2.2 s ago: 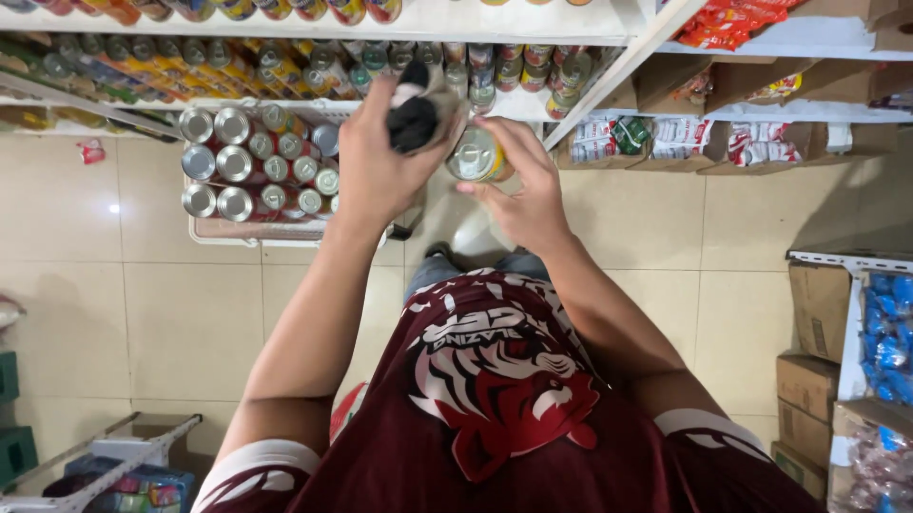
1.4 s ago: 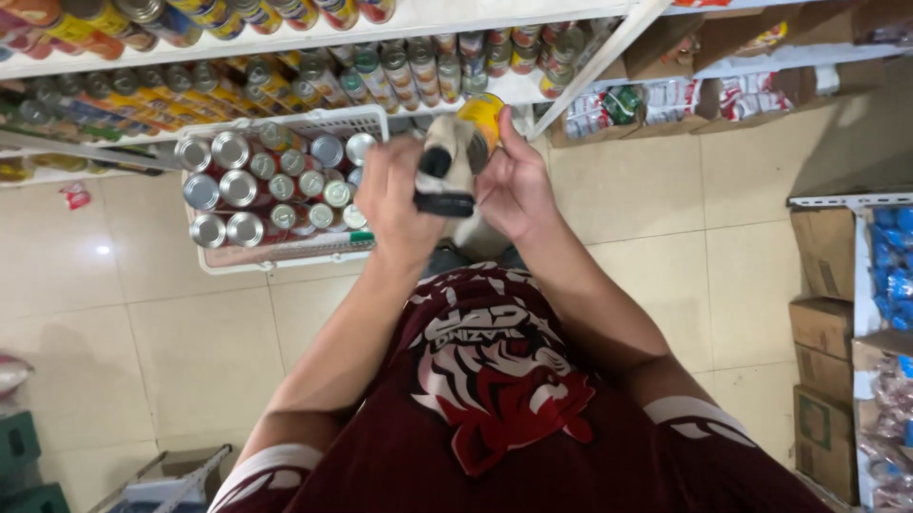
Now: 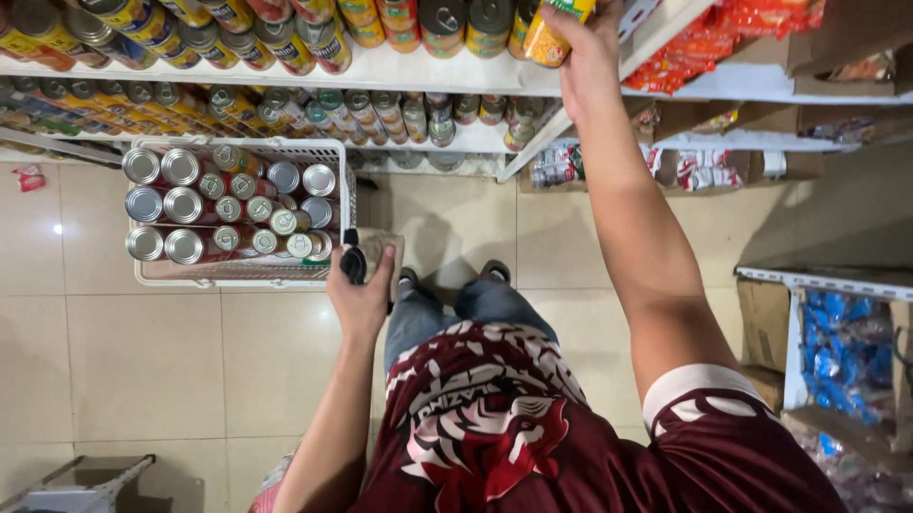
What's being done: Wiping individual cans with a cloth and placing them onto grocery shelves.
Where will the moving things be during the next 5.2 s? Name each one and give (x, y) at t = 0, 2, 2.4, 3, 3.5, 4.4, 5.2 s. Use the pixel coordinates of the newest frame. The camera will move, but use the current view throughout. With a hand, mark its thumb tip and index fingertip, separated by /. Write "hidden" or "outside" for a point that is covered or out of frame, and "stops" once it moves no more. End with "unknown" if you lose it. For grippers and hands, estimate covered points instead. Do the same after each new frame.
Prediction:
yellow-labelled can: (556, 29) outside outside hidden hidden hidden hidden
yellow-labelled can: (234, 160) (234, 160) hidden hidden hidden hidden (231, 178)
beige and black cloth: (368, 259) hidden (431, 267) (359, 315) (299, 357) (287, 348) (311, 335)
right hand: (552, 11)/outside outside outside (374, 223)/(380, 231) (306, 184)/(316, 195) (297, 175)/(300, 162) (318, 156)/(315, 128)

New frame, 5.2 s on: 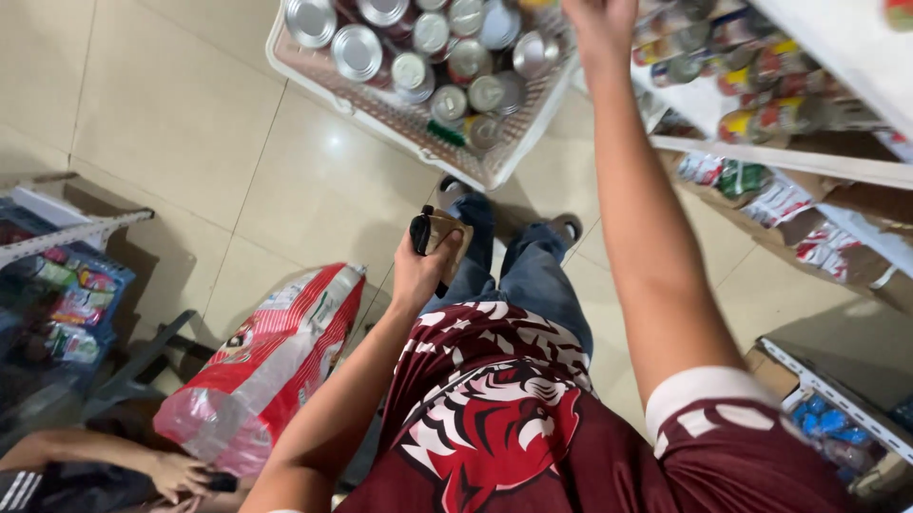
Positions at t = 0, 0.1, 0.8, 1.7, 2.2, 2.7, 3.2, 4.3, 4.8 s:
yellow-labelled can: (542, 4) (611, 37) outside (692, 491) (652, 400) outside outside (893, 471) outside
beige and black cloth: (438, 239) (455, 233) (725, 222) (586, 176) (570, 187) (595, 176) (666, 177) (663, 194) (645, 211)
left hand: (461, 233)/(445, 230) (474, 233)/(465, 226) (763, 233)/(725, 226) (622, 192)/(591, 174) (608, 212)/(582, 177) (633, 198)/(602, 164) (718, 198)/(670, 185) (705, 220)/(660, 202) (683, 228)/(659, 189)
right hand: (571, 10)/outside (620, 44)/(628, 22) (801, 193)/(769, 154) (648, 242)/(661, 173) (614, 224)/(646, 187) (673, 232)/(689, 176) (752, 225)/(756, 170) (744, 226)/(716, 165) (700, 222)/(750, 196)

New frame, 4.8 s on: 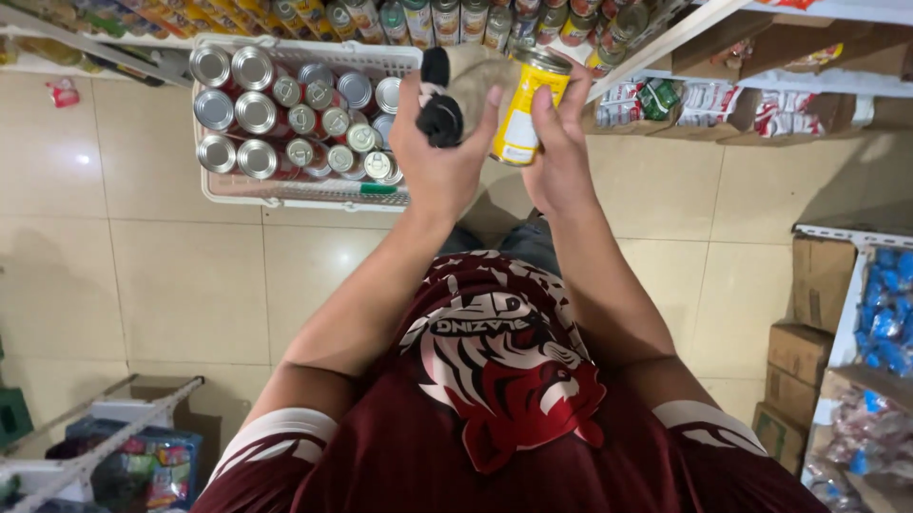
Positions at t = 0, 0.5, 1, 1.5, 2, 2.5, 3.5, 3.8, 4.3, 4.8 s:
yellow-labelled can: (529, 107) (519, 112) (511, 110) (532, 71) (519, 74) (535, 68) (534, 105) (506, 109) (503, 114) (496, 103)
beige and black cloth: (456, 97) (455, 84) (462, 103) (474, 90) (467, 101) (493, 115) (462, 87) (429, 81) (435, 97) (428, 78)
left hand: (493, 96)/(452, 74) (495, 91)/(464, 79) (497, 113)/(460, 92) (509, 98)/(470, 75) (500, 106)/(464, 81) (525, 116)/(488, 92) (509, 79)/(470, 85) (478, 77)/(436, 79) (483, 90)/(437, 98) (468, 81)/(430, 78)
right hand: (532, 98)/(554, 59) (574, 92)/(526, 59) (526, 99)/(517, 73) (546, 74)/(538, 41) (551, 63)/(527, 34) (545, 93)/(566, 59) (532, 108)/(547, 72) (539, 96)/(517, 64) (524, 103)/(510, 81) (518, 100)/(493, 68)

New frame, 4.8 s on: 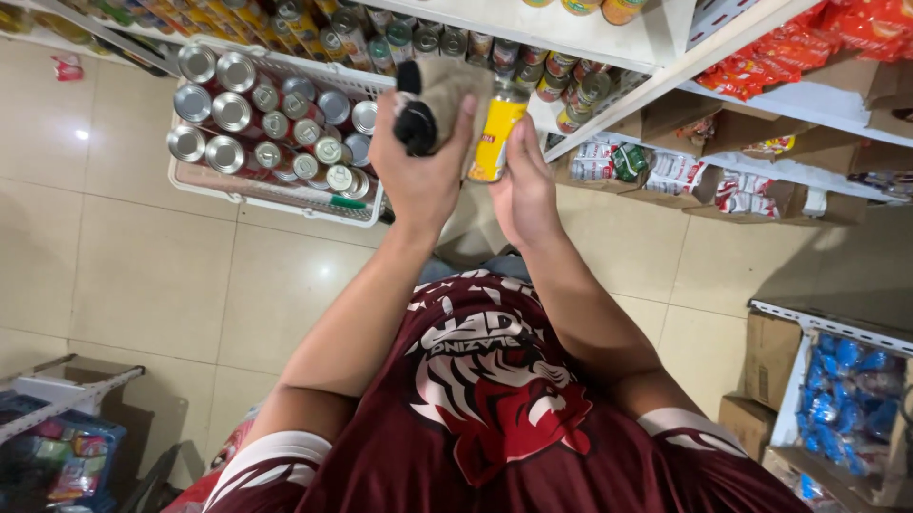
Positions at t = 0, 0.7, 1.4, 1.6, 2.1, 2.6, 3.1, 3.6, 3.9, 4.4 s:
yellow-labelled can: (496, 133) (508, 144) (520, 156) (545, 158) (572, 125) (539, 112) (526, 127) (536, 119) (536, 121) (555, 119)
beige and black cloth: (435, 103) (461, 151) (494, 121) (502, 161) (487, 133) (516, 179) (514, 201) (502, 164) (494, 178) (456, 155)
left hand: (472, 109)/(437, 103) (482, 159)/(472, 112) (499, 149)/(491, 90) (513, 181)/(507, 139) (502, 149)/(482, 113) (530, 170)/(518, 144) (515, 179)/(521, 157) (503, 161)/(506, 135) (501, 187)/(488, 157) (498, 165)/(465, 136)
right hand: (516, 132)/(496, 101) (451, 170)/(492, 108) (488, 178)/(528, 118) (499, 172)/(541, 120) (529, 151)/(584, 86) (585, 97)/(526, 110) (569, 114)/(514, 125) (574, 119)/(530, 113) (579, 115)/(530, 109) (601, 103)/(551, 84)

